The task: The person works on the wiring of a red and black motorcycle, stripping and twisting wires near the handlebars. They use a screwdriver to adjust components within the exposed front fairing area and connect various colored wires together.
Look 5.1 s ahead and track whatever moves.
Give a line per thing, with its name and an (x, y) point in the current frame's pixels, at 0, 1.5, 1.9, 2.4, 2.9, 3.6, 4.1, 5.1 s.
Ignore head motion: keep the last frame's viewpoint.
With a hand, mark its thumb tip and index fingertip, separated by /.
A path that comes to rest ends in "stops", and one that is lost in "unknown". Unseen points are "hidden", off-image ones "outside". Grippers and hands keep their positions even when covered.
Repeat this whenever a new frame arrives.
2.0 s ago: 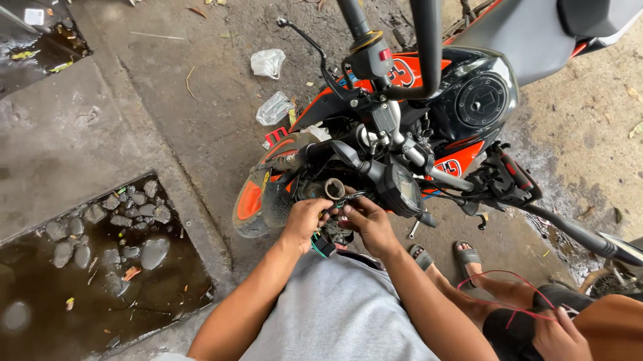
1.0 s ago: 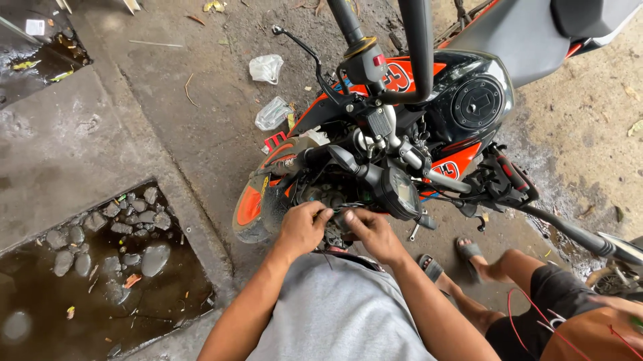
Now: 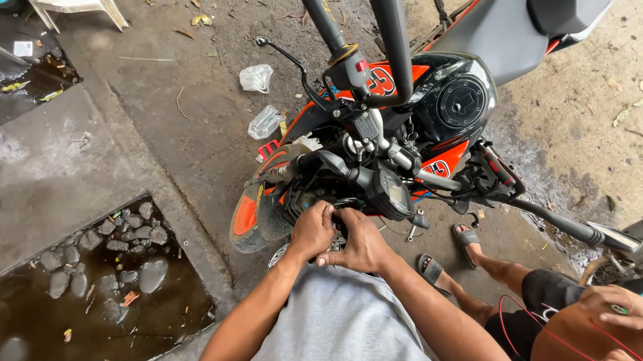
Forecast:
roll of black electrical tape: (338, 220) hidden hidden (577, 228) (473, 69) hidden hidden (383, 161)
long thin red wire: (522, 311) (523, 323) (520, 312) (491, 211) (432, 53) (429, 85) (426, 85) (401, 128)
wiring harness with colored wires: (336, 231) (340, 230) (336, 232) (336, 227) (322, 217) (319, 220) (316, 226) (316, 220)
left hand: (330, 206)/(334, 214) (345, 216)/(342, 223) (340, 220)/(338, 225) (339, 219)/(338, 225) (324, 209)/(323, 215) (324, 206)/(326, 213) (322, 210)/(323, 216) (319, 209)/(321, 215)
right hand: (315, 264)/(332, 215) (557, 350)/(562, 327) outside/(569, 339) (571, 176)/(556, 211) (490, 16)/(464, 37) (391, 138)/(404, 136) (393, 146)/(385, 134) (381, 167)/(389, 160)

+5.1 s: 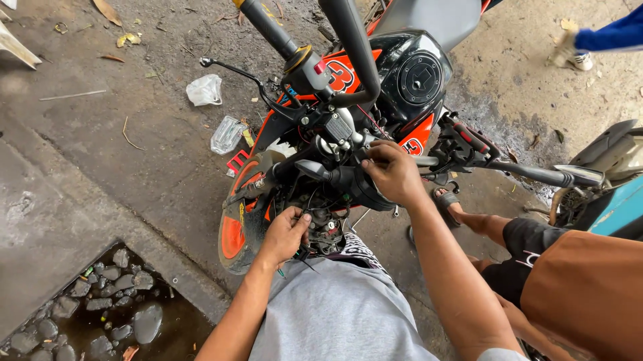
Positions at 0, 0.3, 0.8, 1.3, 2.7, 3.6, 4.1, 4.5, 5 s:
wiring harness with colored wires: (308, 229) (310, 229) (310, 236) (345, 244) (343, 251) (347, 262) (346, 261) (357, 254) (355, 256)
left hand: (309, 217)/(311, 222) (312, 218)/(313, 222) (308, 209)/(315, 210) (332, 234)/(329, 221) (341, 263)/(340, 248) (339, 248)/(350, 238) (330, 234)/(343, 231) (343, 253)/(352, 258) (357, 263)/(361, 260)
right hand: (361, 162)/(367, 153) (356, 164)/(362, 155) (382, 173)/(383, 165) (344, 269)/(347, 248) (353, 247)/(346, 241) (351, 261)/(349, 255) (351, 270)/(351, 261) (377, 253)/(372, 252) (377, 244)/(380, 268)

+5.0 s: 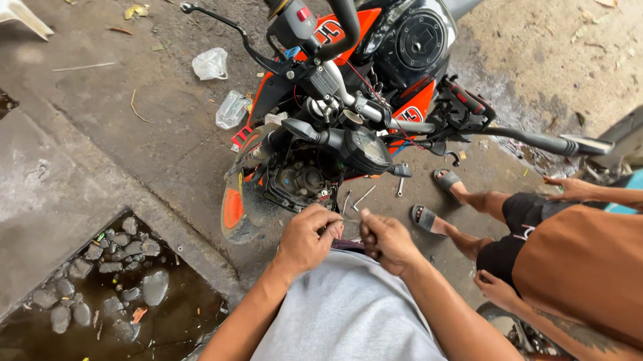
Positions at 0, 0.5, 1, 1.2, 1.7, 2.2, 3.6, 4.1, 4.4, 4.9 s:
pliers with red and black handles: (466, 98) (466, 98) (466, 98) (466, 98) (466, 98) hidden (375, 203) (374, 206) (371, 209) (386, 196)
wiring harness with colored wires: (340, 219) (335, 209) (330, 205) (330, 205) (327, 197) (321, 195) (356, 186) (357, 187) (355, 190) (351, 186)
left hand: (339, 224)/(344, 222) (331, 211)/(336, 210) (325, 207)/(329, 208) (324, 206)/(329, 207) (322, 197)/(326, 201) (310, 182)/(315, 184) (357, 186)/(360, 184) (358, 188)/(361, 191) (358, 191)/(358, 191) (348, 189)/(354, 188)
right hand: (363, 209)/(365, 233) (343, 210)/(341, 213) (337, 207)/(334, 205) (339, 203)/(342, 208) (376, 161)/(391, 155) (437, 97)/(478, 84) (371, 215)/(374, 191) (368, 216)/(373, 213) (366, 220)/(370, 213) (380, 207)/(386, 201)

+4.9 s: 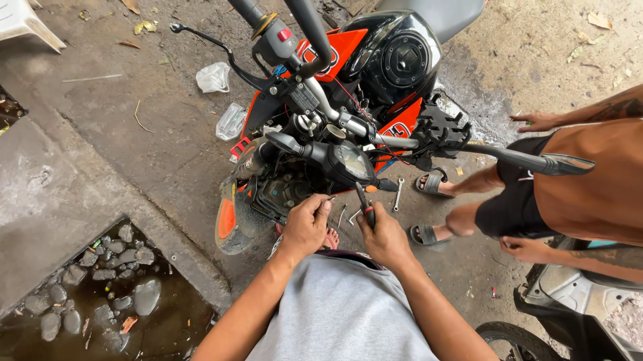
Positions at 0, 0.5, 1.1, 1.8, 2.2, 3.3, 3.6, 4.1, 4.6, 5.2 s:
pliers with red and black handles: (367, 209) (350, 219) (348, 218) (354, 219) (468, 124) hidden hidden (445, 121) stops
wiring harness with colored wires: (331, 199) (331, 200) (328, 202) (321, 208) (322, 199) (320, 218) (318, 218) (323, 227) (331, 228) (331, 233)
left hand: (327, 202)/(333, 200) (330, 203)/(336, 203) (332, 208)/(330, 207) (336, 215)/(315, 218) (317, 204)/(325, 200) (315, 214)/(322, 215) (313, 216)/(320, 214) (325, 231)/(331, 230) (327, 229)/(329, 226) (330, 234)/(331, 232)
right hand: (360, 220)/(367, 214) (346, 230)/(351, 209) (344, 230)/(349, 216) (346, 233)/(351, 227) (455, 131)/(477, 128) (431, 113)/(455, 115) (416, 106)/(432, 96) (342, 232)/(331, 228) (347, 216)/(351, 246) (339, 234)/(339, 233)

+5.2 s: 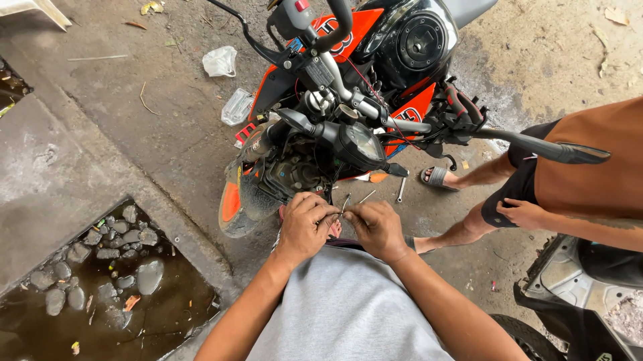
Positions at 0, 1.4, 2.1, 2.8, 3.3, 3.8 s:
wiring harness with colored wires: (339, 213) (339, 215) (341, 216) (334, 214) (329, 221) (325, 225)
left hand: (337, 213)/(339, 211) (339, 217)/(341, 213) (340, 217)/(343, 215) (338, 211)/(336, 209) (292, 170)/(289, 161) (297, 160)/(295, 158)
right hand: (347, 213)/(347, 212) (352, 215)/(349, 216) (353, 216)/(351, 217) (330, 239)/(333, 220) (351, 207)/(340, 214) (343, 226)/(335, 228)

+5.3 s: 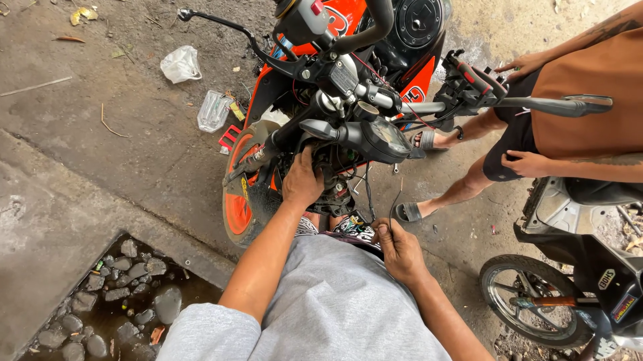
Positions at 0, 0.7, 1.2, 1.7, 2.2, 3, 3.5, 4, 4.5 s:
wiring harness with colored wires: (369, 223) (368, 217) (354, 190) (328, 168) (323, 163) (323, 163) (325, 163) stops
left hand: (318, 171)/(308, 150) (320, 168)/(314, 158) (322, 170)/(316, 160) (319, 168)/(314, 162) (319, 173)/(316, 167) (316, 171)/(315, 161) stops
right hand: (382, 225)/(373, 225) (373, 227)/(367, 225) (348, 200)/(348, 197) (339, 178)/(339, 161) (326, 150)/(332, 156) (329, 161)/(332, 166) (327, 161)/(326, 166) (331, 163)/(330, 169) (331, 164)/(331, 168)

